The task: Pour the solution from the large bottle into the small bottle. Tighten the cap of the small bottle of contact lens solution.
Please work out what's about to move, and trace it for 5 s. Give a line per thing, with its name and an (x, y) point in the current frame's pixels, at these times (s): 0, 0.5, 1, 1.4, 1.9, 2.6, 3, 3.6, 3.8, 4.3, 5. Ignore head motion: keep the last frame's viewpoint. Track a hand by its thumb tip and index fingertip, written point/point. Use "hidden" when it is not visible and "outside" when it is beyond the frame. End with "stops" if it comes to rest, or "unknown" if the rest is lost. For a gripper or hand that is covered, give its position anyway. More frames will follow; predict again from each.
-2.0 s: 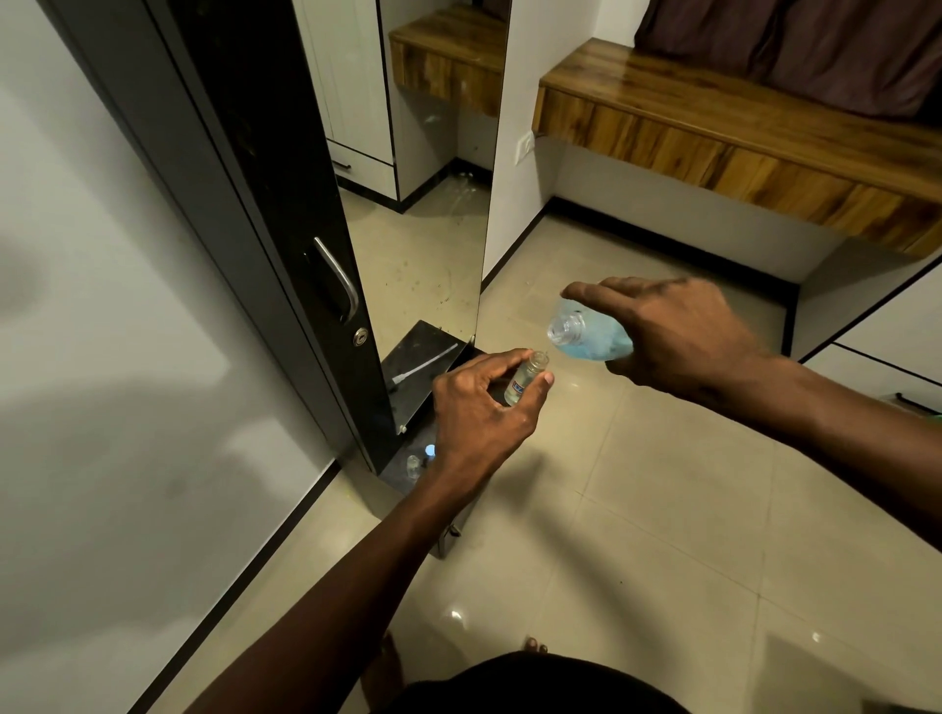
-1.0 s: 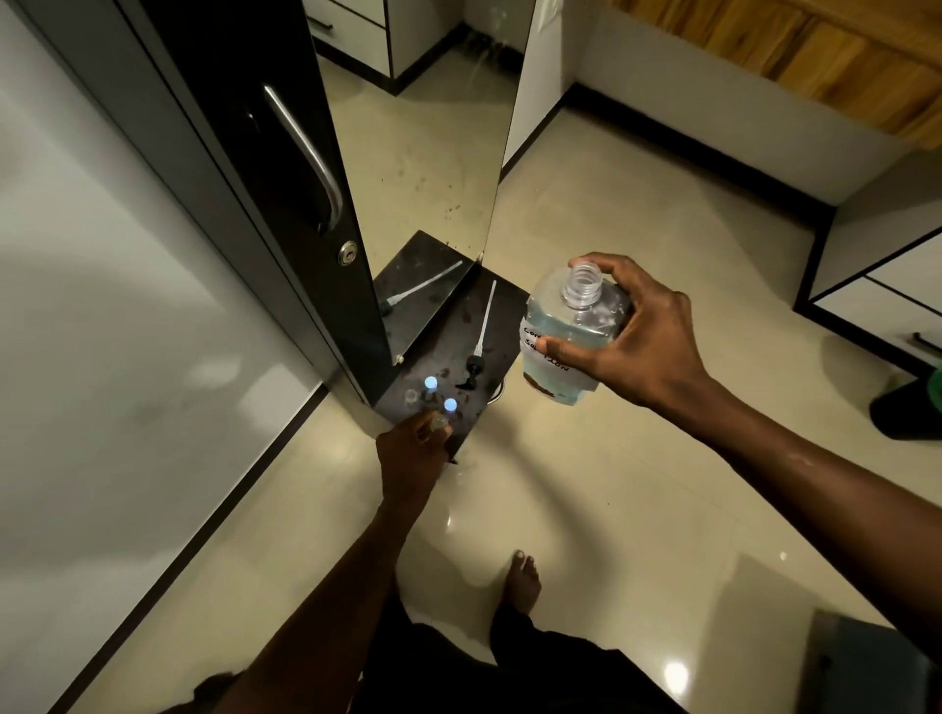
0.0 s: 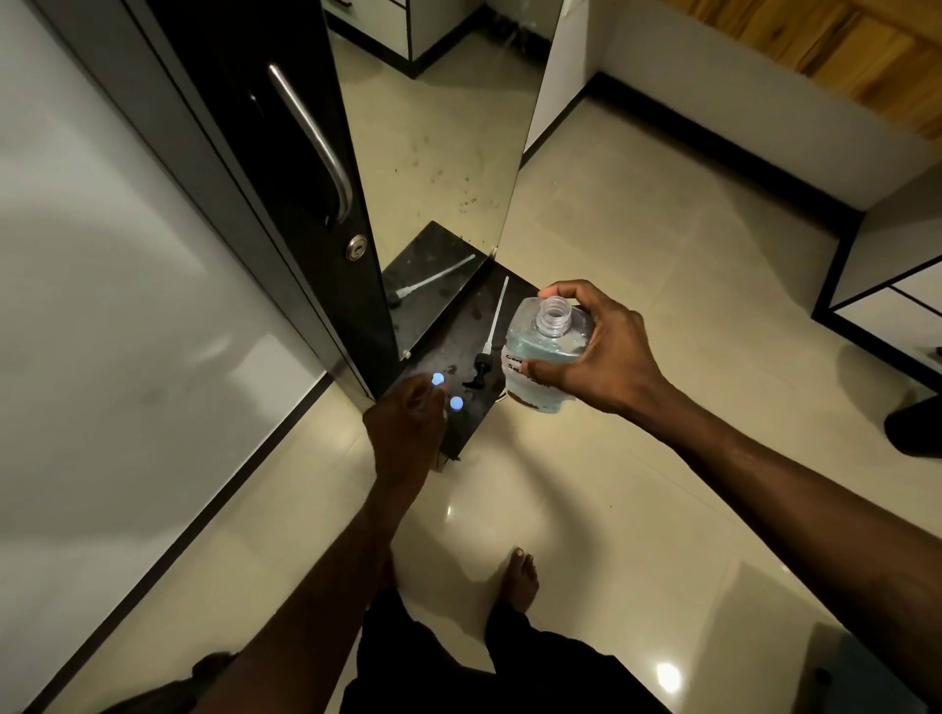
large clear bottle of blue solution: (543, 353) (467, 312) (443, 324) stops
small clear bottle: (416, 398) (416, 398) (416, 398) (416, 398) (415, 395) (411, 388) (420, 363) (455, 365) (451, 359) (456, 351) (417, 383)
small blue cap: (437, 378) (437, 378) (437, 378) (437, 378) (437, 378) (433, 357) (429, 338) (462, 347) (460, 332) (442, 347) (423, 364)
left hand: (438, 386)/(433, 386) (431, 311)/(434, 309) (420, 348)/(417, 330) (419, 406)/(404, 387) (425, 400)/(415, 377) (419, 399)/(410, 375) (425, 368)/(421, 355) (475, 369)/(456, 374) (476, 363)/(466, 343) (475, 354)/(464, 336) (432, 382)/(420, 360)
right hand: (526, 367)/(546, 301) (448, 329)/(470, 282) (427, 345)/(448, 305) (455, 364)/(481, 319) (453, 396)/(443, 383) (441, 382)/(439, 375) (436, 348)/(431, 346) (416, 318)/(490, 336) (451, 334)/(457, 328) (437, 326)/(468, 322) (473, 362)/(462, 341)

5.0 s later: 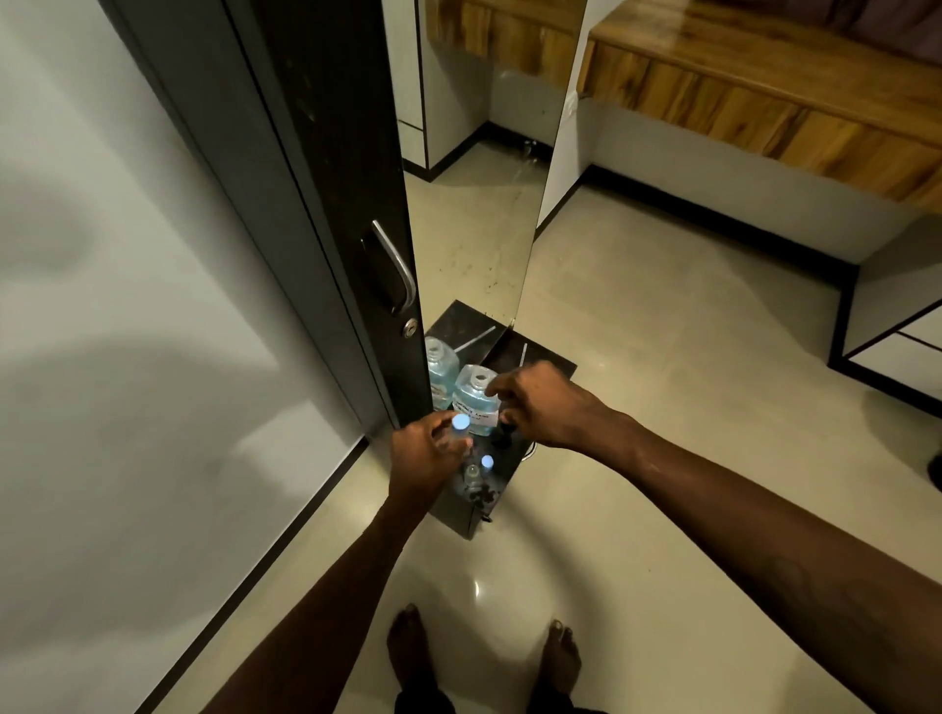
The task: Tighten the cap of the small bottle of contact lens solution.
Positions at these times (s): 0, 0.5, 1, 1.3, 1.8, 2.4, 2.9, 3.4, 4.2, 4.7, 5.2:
small clear bottle: (473, 476) (473, 476) (473, 476) (472, 476) (471, 465) (492, 418) (511, 406) (511, 406) (495, 410) (479, 448) (467, 462)
small blue cap: (461, 421) (454, 441) stops
small blue cap: (487, 462) (487, 462) (487, 462) (486, 464) (494, 445) (511, 399) (516, 396) (523, 393) (508, 394) (491, 435) (469, 454)
left hand: (470, 436)/(458, 417) (458, 456)/(452, 445) (456, 488)/(450, 462) (482, 486)/(468, 464) (482, 471)/(471, 452) (513, 422)/(500, 399) (527, 413)/(521, 398) (528, 411)/(514, 384) (505, 413)/(496, 386) unknown
right hand: (505, 415)/(494, 398) (523, 448)/(499, 438) (496, 465)/(484, 458) (489, 469)/(478, 461) (497, 444)/(489, 440) (504, 404)/(532, 416) (501, 380)/(513, 375) (511, 401)/(501, 376) (506, 405)/(522, 410) (482, 449)/(491, 447) (470, 461)/(469, 450)

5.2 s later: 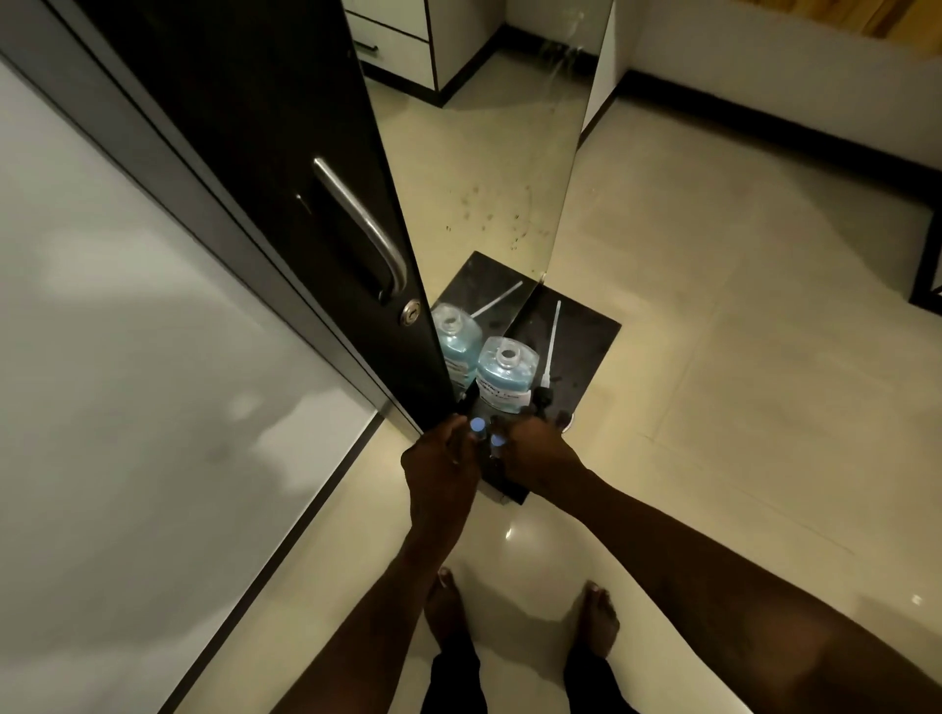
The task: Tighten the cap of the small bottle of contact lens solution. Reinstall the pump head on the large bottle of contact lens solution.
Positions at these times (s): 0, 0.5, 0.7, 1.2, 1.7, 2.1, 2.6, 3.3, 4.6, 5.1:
large clear bottle of blue solution: (505, 374) (505, 374) (505, 374) (510, 361) (518, 364) (563, 367) (619, 348) (691, 377) (743, 360) (727, 356)
black pump head with white tube: (543, 390) (543, 390) (543, 390) (553, 350) (576, 358) (896, 405) hidden hidden hidden hidden
left hand: (465, 440)/(460, 427) (488, 403)/(461, 377) (517, 407)/(465, 368) (548, 376)/(476, 350) (550, 377)/(494, 356) (592, 365)/(521, 323) (662, 319)/(555, 247) (717, 344)/(617, 258) (794, 304)/(665, 209) (775, 290)/(649, 204)
right hand: (500, 450)/(498, 434) (502, 440)/(500, 433) (511, 442)/(510, 435) (552, 410)/(532, 383) (565, 410)/(542, 387) (649, 382)/(603, 357) outside (933, 26)/outside (698, 218)/outside (668, 226)/outside

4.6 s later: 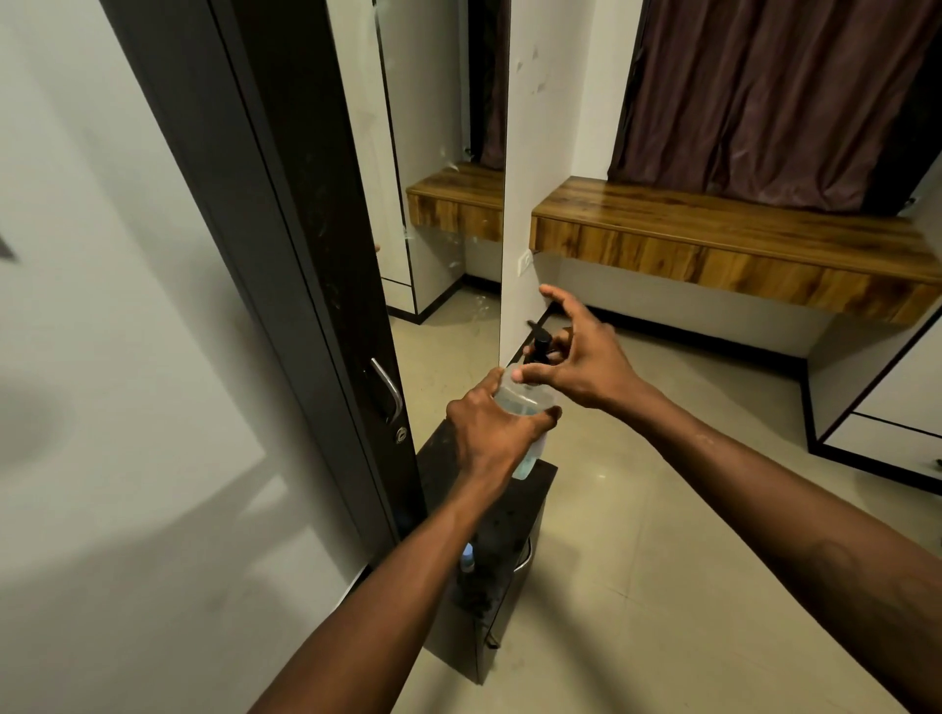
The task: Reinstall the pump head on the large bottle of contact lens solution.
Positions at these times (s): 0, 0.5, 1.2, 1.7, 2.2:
large clear bottle of blue solution: (524, 417) (519, 415) (509, 411) (500, 423) (476, 467)
black pump head with white tube: (540, 340) (535, 343) (522, 344) (513, 366) (477, 425)
left hand: (562, 405)/(512, 373) (553, 400)/(505, 371) (543, 401)/(484, 366) (530, 419)/(475, 381) (491, 470)/(474, 453)
right hand: (511, 373)/(541, 290) (499, 376)/(542, 292) (502, 384)/(514, 302) (499, 398)/(492, 329) (477, 454)/(460, 410)

